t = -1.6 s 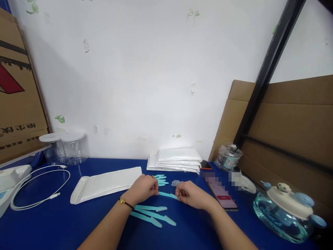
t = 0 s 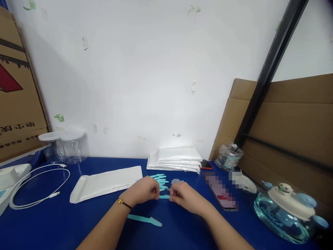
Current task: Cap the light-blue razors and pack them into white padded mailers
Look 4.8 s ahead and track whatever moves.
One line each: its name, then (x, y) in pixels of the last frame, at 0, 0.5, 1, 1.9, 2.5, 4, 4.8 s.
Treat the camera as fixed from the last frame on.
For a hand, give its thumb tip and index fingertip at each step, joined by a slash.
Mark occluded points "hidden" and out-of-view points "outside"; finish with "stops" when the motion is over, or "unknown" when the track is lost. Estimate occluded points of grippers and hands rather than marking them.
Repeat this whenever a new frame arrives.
light-blue razor: (163, 197) (158, 188) hidden hidden hidden hidden hidden
light-blue razor: (144, 219) (144, 218) (162, 199) (155, 193) hidden hidden hidden
light-blue razor: hidden hidden hidden hidden (164, 190) (156, 208) (156, 208)
light-blue razor: hidden hidden hidden hidden hidden (163, 200) (158, 204)
left hand: (156, 197)/(156, 198) (144, 224)/(147, 214) (155, 202)/(156, 201) (158, 186)/(155, 187) (160, 192)/(159, 193) (153, 199)/(156, 203) (148, 198)/(151, 198)
right hand: (173, 198)/(174, 199) (175, 189)/(174, 192) (168, 200)/(171, 203) (176, 188)/(175, 190) (171, 190)/(171, 192) (173, 202)/(172, 203) (185, 197)/(183, 195)

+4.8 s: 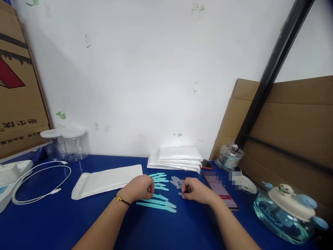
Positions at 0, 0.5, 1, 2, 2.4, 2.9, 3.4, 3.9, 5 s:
light-blue razor: hidden hidden (156, 184) (164, 194) (160, 192) (160, 192) (160, 192) (160, 192) hidden
light-blue razor: hidden hidden hidden hidden (157, 181) (160, 180) (163, 174) (166, 178) (166, 200)
left hand: (149, 196)/(151, 196) (157, 197)/(158, 196) (152, 188)/(154, 185) (156, 193)/(157, 194) (150, 184)/(151, 181) (151, 179)/(150, 184) (159, 174)/(156, 179) (160, 177)/(158, 182) (153, 184)/(153, 186)
right hand: (185, 196)/(183, 194) (175, 199)/(175, 198) (186, 184)/(183, 185) (175, 196)/(177, 197) (176, 185)/(175, 186) (178, 181)/(178, 184) (183, 174)/(182, 171) (180, 176)/(178, 175) (181, 186)/(180, 188)

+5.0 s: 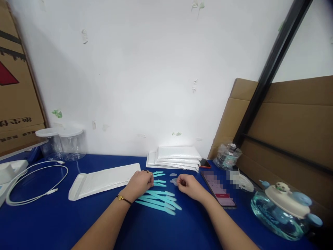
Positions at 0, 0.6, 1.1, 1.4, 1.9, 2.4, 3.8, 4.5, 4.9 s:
light-blue razor: (158, 185) (164, 189) (160, 192) (160, 192) (160, 192) hidden hidden hidden hidden
light-blue razor: hidden hidden (159, 175) (159, 175) (157, 176) (162, 183) (162, 181) (162, 187) (162, 187)
clear razor cap: hidden hidden hidden hidden (176, 181) (176, 181) (174, 180) (173, 190) hidden
left hand: (152, 183)/(152, 185) (160, 188)/(159, 189) (151, 182)/(151, 182) (155, 185)/(154, 186) (153, 179)/(154, 177) (154, 182)/(155, 183) (155, 181)/(154, 183) (155, 178)/(155, 176) (149, 177)/(149, 178)
right hand: (180, 186)/(179, 187) (173, 188)/(172, 191) (177, 185)/(175, 185) (173, 188)/(173, 188) (181, 178)/(178, 177) (179, 178)/(180, 182) (176, 176)/(177, 179) (177, 177)/(175, 176) (175, 179)/(174, 181)

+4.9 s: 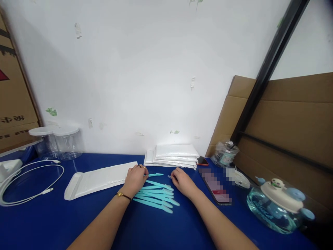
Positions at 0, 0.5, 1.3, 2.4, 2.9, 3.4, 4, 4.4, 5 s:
white padded mailer: (101, 180) (101, 180) (101, 180) (101, 180) (101, 180) (107, 185) (126, 179) (148, 182) (142, 183)
bunch of light-blue razors: (156, 196) (156, 196) (161, 206) (162, 220) (207, 237) (204, 221) (208, 234) (186, 187) (189, 143)
left hand: (147, 176)/(147, 176) (150, 178)/(151, 179) (156, 216)/(156, 203) (183, 227)/(176, 225) (142, 236)/(142, 206) (101, 200)/(104, 178) (122, 169)/(129, 168) (147, 174)/(152, 169) (122, 198)/(131, 191)
right hand: (173, 177)/(171, 179) (171, 179)/(170, 182) (171, 212)/(161, 198) (171, 222)/(165, 180) (197, 210)/(203, 232) (184, 224)/(177, 221) (189, 204)/(184, 226) (172, 171)/(159, 185) (175, 133)/(172, 143)

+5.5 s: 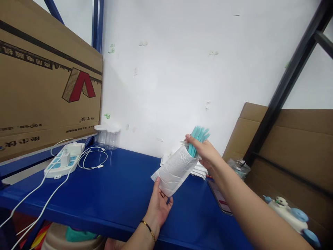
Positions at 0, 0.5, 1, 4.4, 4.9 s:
stack of white padded mailers: (199, 169) (199, 169) (199, 169) (175, 160) (145, 154)
left hand: (158, 178)/(164, 181) (168, 179)/(177, 182) (168, 179)/(176, 182) (163, 153)/(159, 151) (128, 146)/(130, 148)
right hand: (188, 135)/(187, 140) (181, 141)/(183, 143) (186, 138)/(181, 142) (188, 155)/(187, 158) unknown

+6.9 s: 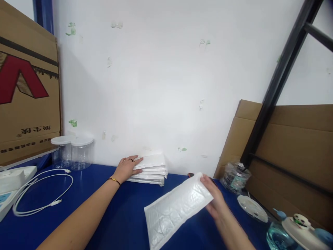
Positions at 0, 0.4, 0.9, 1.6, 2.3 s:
white padded mailer: (178, 208) (169, 220) (168, 219) (169, 217) (177, 219)
left hand: (141, 171)/(142, 159) (142, 172)/(142, 158) (138, 173)/(145, 160) (147, 180)/(148, 159) outside/(161, 199)
right hand: (201, 178)/(198, 177) (195, 202)/(197, 204) (194, 204)/(194, 206) (192, 198)/(195, 201) (203, 220)/(211, 231)

